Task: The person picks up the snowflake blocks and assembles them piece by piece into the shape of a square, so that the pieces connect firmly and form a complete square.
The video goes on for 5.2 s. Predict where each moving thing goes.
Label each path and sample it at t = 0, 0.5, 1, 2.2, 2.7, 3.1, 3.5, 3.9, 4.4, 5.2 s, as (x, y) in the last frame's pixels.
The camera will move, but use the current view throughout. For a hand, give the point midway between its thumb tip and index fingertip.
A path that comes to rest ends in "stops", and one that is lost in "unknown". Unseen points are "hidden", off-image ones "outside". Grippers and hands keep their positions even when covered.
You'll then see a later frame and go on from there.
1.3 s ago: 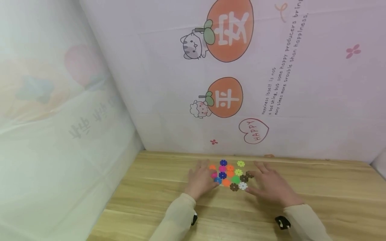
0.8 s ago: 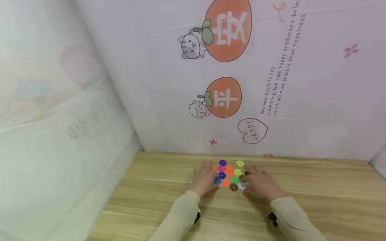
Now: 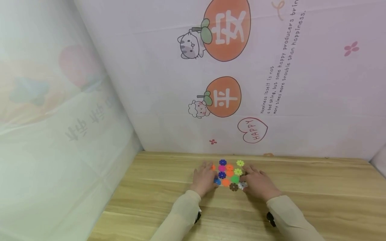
light blue snowflake block: (218, 181) (217, 182) (220, 182) (229, 194) (229, 198) (228, 198) (225, 195) (220, 192) stops
white snowflake block: (242, 185) (244, 186) (247, 186) (237, 192) (235, 196) (233, 196) (230, 193) (225, 190) stops
left hand: (221, 183) (221, 185) (224, 185) (234, 194) (235, 197) (234, 197) (230, 193) (225, 190) stops
right hand: (246, 187) (247, 188) (249, 189) (241, 195) (240, 198) (237, 198) (235, 195) (237, 189) (234, 188) (234, 188)

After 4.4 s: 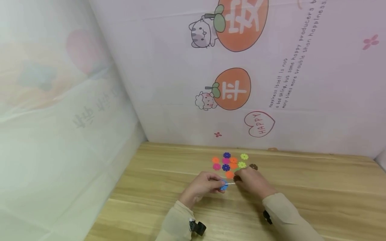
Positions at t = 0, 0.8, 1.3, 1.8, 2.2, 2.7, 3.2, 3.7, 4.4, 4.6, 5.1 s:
light blue snowflake block: (224, 185) (224, 185) (224, 185) (224, 184) (225, 185) (226, 188) (225, 195) (225, 203) stops
white snowflake block: (230, 184) (230, 184) (230, 184) (230, 182) (232, 184) (233, 186) (233, 191) (230, 196) (226, 195) stops
brown snowflake block: (237, 178) (236, 179) (239, 177) (241, 182) (240, 185) (239, 187) (238, 189) (234, 190) (229, 188) stops
left hand: (229, 183) (229, 183) (229, 183) (229, 182) (230, 184) (232, 186) (232, 187) (237, 191) (233, 188) (232, 186) (231, 184)
right hand: (239, 182) (239, 182) (240, 178) (244, 180) (243, 182) (242, 185) (241, 187) (237, 188) (234, 179) stops

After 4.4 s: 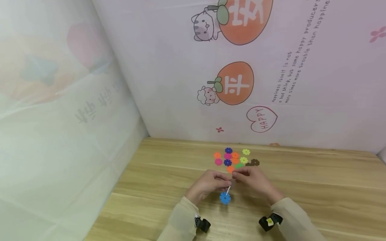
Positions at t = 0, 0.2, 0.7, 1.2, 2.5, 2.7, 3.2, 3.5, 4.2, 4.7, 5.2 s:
orange snowflake block: (230, 169) (230, 169) (230, 168) (231, 169) (237, 178) (236, 179) (235, 182) (235, 184) (234, 185) (232, 179) (231, 178)
right hand: (236, 174) (236, 171) (235, 172) (235, 171) (240, 180) (240, 181) (239, 184) (238, 185) (239, 185) (246, 169) (244, 167)

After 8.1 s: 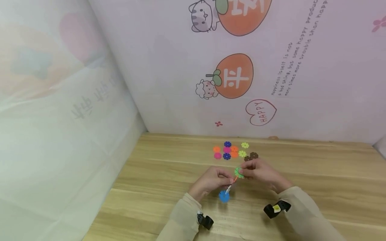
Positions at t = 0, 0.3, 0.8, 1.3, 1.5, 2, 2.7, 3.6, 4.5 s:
light blue snowflake block: (224, 196) (226, 200) (229, 207) (233, 209) (232, 208) stops
white snowflake block: (228, 189) (230, 192) (232, 198) (233, 200) (232, 200) stops
brown snowflake block: (232, 185) (233, 187) (232, 191) (234, 193) (232, 192) (232, 190) stops
green snowflake block: (239, 173) (239, 173) (237, 176) (234, 177) (233, 176) (231, 174) stops
brown snowflake block: (254, 155) (254, 155) (254, 155) (254, 155) (254, 155) (254, 155) (255, 154) (245, 167) (237, 174)
left hand: (238, 182) (239, 183) (240, 179) (239, 177) (237, 177) (235, 175) stops
right hand: (242, 172) (242, 173) (239, 174) (237, 171) (241, 165) (254, 158) (257, 156) (250, 168) (244, 174)

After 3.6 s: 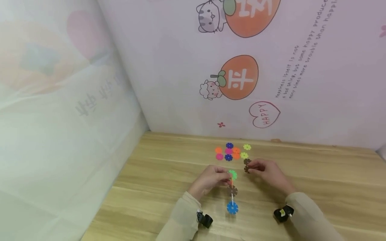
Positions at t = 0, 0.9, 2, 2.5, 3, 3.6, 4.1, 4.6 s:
light blue snowflake block: (232, 208) (232, 208) (242, 212) (250, 211) (255, 206) (257, 194) (255, 196) (254, 199)
white snowflake block: (232, 199) (232, 199) (239, 203) (245, 204) (248, 198) (250, 189) (248, 191) (247, 193)
brown snowflake block: (233, 191) (232, 191) (236, 195) (239, 196) (241, 193) (242, 186) stops
green snowflake block: (232, 175) (233, 175) (229, 180) (229, 182) (229, 181) (228, 179) stops
brown snowflake block: (248, 169) (240, 175) (234, 176) (233, 177) (234, 174) (230, 171) stops
right hand: (252, 169) (246, 176) (239, 176) (239, 176) (240, 170) (252, 163) stops

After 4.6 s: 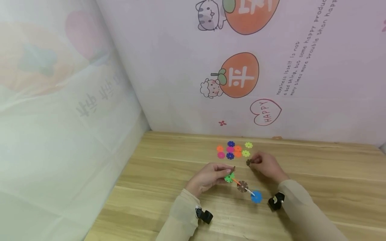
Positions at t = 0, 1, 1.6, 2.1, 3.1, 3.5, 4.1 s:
light blue snowflake block: (256, 197) (255, 201) (255, 207) (256, 211) (256, 199) (255, 194) (255, 194)
white snowflake block: (249, 191) (248, 194) (249, 200) (250, 202) (250, 197) (249, 193) (248, 192)
brown snowflake block: (242, 186) (242, 189) (242, 193) (243, 196) (245, 194) (243, 191) (241, 189)
orange snowflake block: (236, 181) (236, 182) (237, 186) (238, 189) (240, 192) (237, 190) (234, 188)
green snowflake block: (229, 177) (230, 177) (232, 181) (233, 183) (232, 189) (229, 188) (227, 185)
brown snowflake block: (233, 170) (234, 171) (235, 175) (236, 178) (235, 182) (232, 181) (229, 181)
brown snowflake block: (249, 162) (242, 167) (242, 170) (241, 172) (237, 174) (234, 174) (232, 175)
left hand: (236, 171) (237, 172) (238, 176) (240, 178) (241, 174) (238, 174) (236, 175)
right hand: (254, 164) (246, 165) (244, 168) (243, 169) (238, 171) (241, 164) (245, 152)

